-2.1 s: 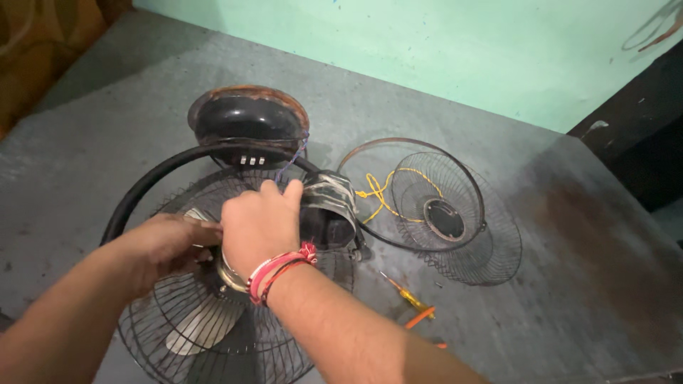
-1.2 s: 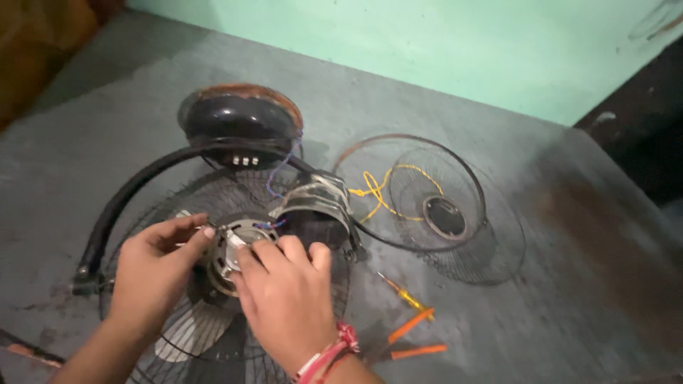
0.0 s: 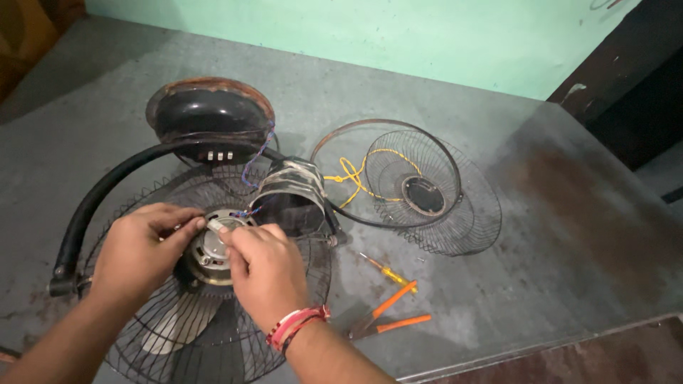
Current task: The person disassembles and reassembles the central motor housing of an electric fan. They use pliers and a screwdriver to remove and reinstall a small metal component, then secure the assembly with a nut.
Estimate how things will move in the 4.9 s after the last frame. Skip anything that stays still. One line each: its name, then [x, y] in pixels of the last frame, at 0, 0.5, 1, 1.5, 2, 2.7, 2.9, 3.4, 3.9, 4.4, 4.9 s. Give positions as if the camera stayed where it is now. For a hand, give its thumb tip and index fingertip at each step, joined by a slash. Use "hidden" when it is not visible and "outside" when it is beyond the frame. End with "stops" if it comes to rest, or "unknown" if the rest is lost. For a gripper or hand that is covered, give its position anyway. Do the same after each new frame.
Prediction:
left hand: [198, 225]/[197, 216] [196, 225]/[182, 196] [192, 229]/[175, 196] [191, 231]/[181, 209] [186, 225]/[189, 216] [188, 228]/[179, 205] [184, 226]/[177, 204] [185, 227]/[176, 204] [183, 224]/[179, 206] [186, 226]/[177, 209] [177, 223]/[175, 209]
right hand: [231, 249]/[225, 236] [220, 250]/[226, 239] [208, 241]/[221, 243] [203, 228]/[217, 201] [201, 236]/[205, 225] [191, 260]/[204, 227] [192, 259]/[210, 212] [191, 255]/[200, 218] [192, 257]/[205, 225] [189, 259]/[200, 214] [190, 259]/[200, 224]

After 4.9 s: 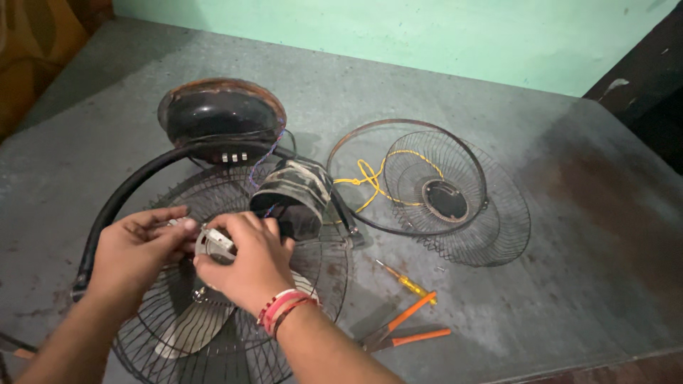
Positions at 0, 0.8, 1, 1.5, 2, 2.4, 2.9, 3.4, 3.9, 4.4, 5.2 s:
orange-handled pliers: [395, 333] [395, 333] [395, 333] [395, 333] [395, 333] [395, 333] [395, 333] [395, 333] [395, 333] [395, 333] [409, 344]
black pliers with worn grips: [11, 348] [11, 348] [11, 348] [11, 348] [11, 348] [11, 348] [11, 348] [11, 348] outside outside [63, 378]
small whitish rectangular component: [220, 240] [222, 238] [224, 239] [224, 239] [221, 238] [229, 235] [240, 235] [236, 238] stops
left hand: [189, 226]/[188, 212] [198, 231]/[199, 219] [199, 230]/[204, 226] [204, 235]/[209, 228] [202, 224]/[213, 221] [208, 231]/[218, 227] [215, 222]/[221, 228] [29, 262]/outside [33, 351]/outside outside [343, 362]/[353, 317]
right hand: [199, 265]/[211, 228] [201, 266]/[214, 223] [203, 265]/[210, 229] [203, 264]/[211, 226] [203, 267]/[210, 225] [205, 264]/[216, 232] [212, 264]/[226, 226] [118, 240]/[133, 196] outside/[9, 373] [94, 346]/[123, 332] [371, 341]/[380, 327]

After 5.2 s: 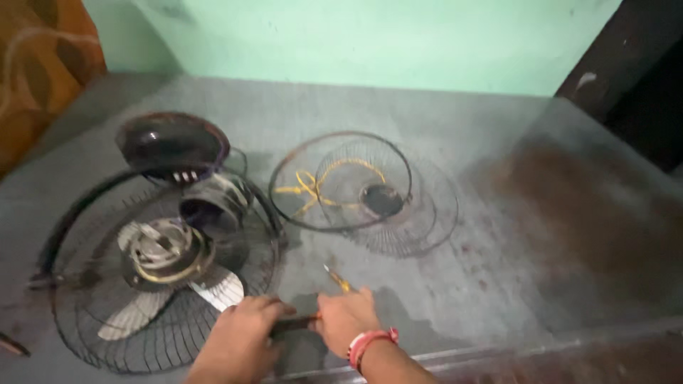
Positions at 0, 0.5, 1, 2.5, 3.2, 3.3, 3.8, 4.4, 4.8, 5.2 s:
orange-handled pliers: [300, 322] [130, 113] [25, 123] [139, 210] [146, 212] [149, 220] [143, 212] [137, 213] [125, 212] [113, 210]
left hand: [277, 349]/[290, 308] [184, 153]/[177, 160] [153, 151]/[179, 161] [207, 240]/[216, 223] [197, 255]/[213, 240] [201, 250]/[210, 242] [195, 258]/[221, 228] [199, 259]/[203, 234] [199, 260]/[208, 232] [201, 262]/[215, 235]
right hand: [317, 334]/[329, 321] [208, 142]/[228, 157] [123, 103]/[132, 136] [227, 220]/[241, 211] [222, 229]/[229, 218] [222, 233]/[228, 222] [226, 228]/[235, 219] [221, 231]/[227, 220] [212, 232]/[217, 219] [199, 229]/[208, 221]

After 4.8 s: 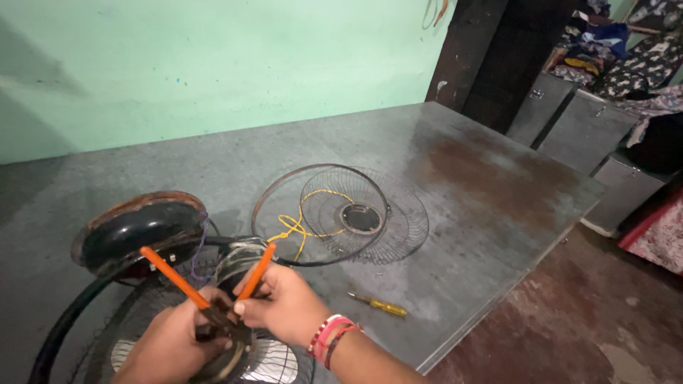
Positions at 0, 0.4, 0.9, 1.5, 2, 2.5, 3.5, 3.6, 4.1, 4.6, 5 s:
orange-handled pliers: [222, 306] [215, 307] [216, 303] [226, 282] [220, 276] [219, 282] [214, 265] [214, 263] [220, 268] [201, 284] [205, 260]
left hand: [232, 344]/[227, 312] [233, 345]/[235, 311] [205, 322]/[216, 265] [261, 289]/[207, 229] [271, 271]/[168, 221] [260, 277]/[183, 230] [240, 311]/[225, 216] [238, 312]/[234, 230] [252, 276]/[244, 247] [264, 267]/[188, 249] [276, 258]/[202, 240]
right hand: [238, 308]/[236, 293] [230, 309]/[232, 297] [231, 310]/[228, 296] [249, 303]/[244, 288] [247, 302]/[240, 289] [263, 322]/[262, 303] [209, 328]/[190, 228] [202, 330]/[187, 226] [183, 289]/[226, 215] [163, 268]/[234, 251] [179, 271]/[230, 233]

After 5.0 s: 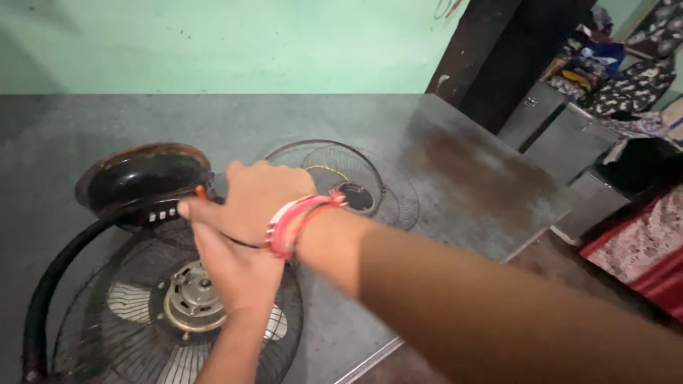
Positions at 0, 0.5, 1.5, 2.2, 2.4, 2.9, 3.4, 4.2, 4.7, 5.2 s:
orange-handled pliers: [211, 213] [231, 241] hidden [203, 237] [212, 225] [219, 244] [226, 262] [222, 216] [214, 258] [205, 239]
left hand: [279, 221]/[210, 194] [263, 244]/[242, 199] [271, 247]/[236, 222] [244, 268]/[240, 257] [267, 263]/[226, 220] [256, 272]/[246, 225] [253, 274]/[253, 243] [267, 259]/[228, 221] [248, 280]/[240, 253] [238, 277]/[242, 251]
right hand: [188, 219]/[236, 191] [239, 272]/[225, 208] [198, 271]/[208, 207] [190, 248]/[230, 230] [198, 228]/[238, 234] [176, 270]/[224, 180] [228, 277]/[246, 232] [205, 215]/[247, 231] [227, 308]/[214, 243] [199, 247]/[237, 241]

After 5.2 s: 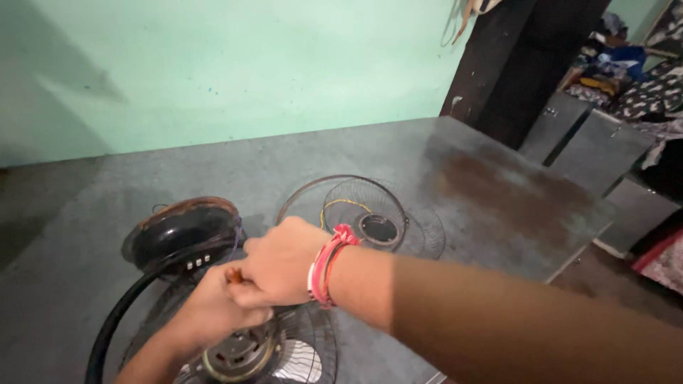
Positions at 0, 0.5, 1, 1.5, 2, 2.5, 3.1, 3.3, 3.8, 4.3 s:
orange-handled pliers: [236, 282] [223, 259] [269, 291] [252, 294] [155, 286] [168, 301] [167, 281] [178, 253] [185, 260] [186, 292]
left hand: [269, 316]/[271, 289] [283, 294]/[275, 268] [283, 306]/[285, 289] [275, 302]/[267, 269] [177, 290]/[185, 289] [190, 297]/[195, 301] [187, 282]/[190, 280] [191, 268]/[182, 240] [176, 265]/[173, 237] [189, 303]/[185, 288]
right hand: [231, 293]/[265, 282] [213, 273]/[246, 251] [283, 296]/[250, 274] [251, 305]/[199, 284] [245, 337]/[255, 325] [275, 337]/[272, 333] [267, 331]/[271, 321] [198, 278]/[172, 250] [206, 211]/[207, 218] [186, 255]/[193, 255]

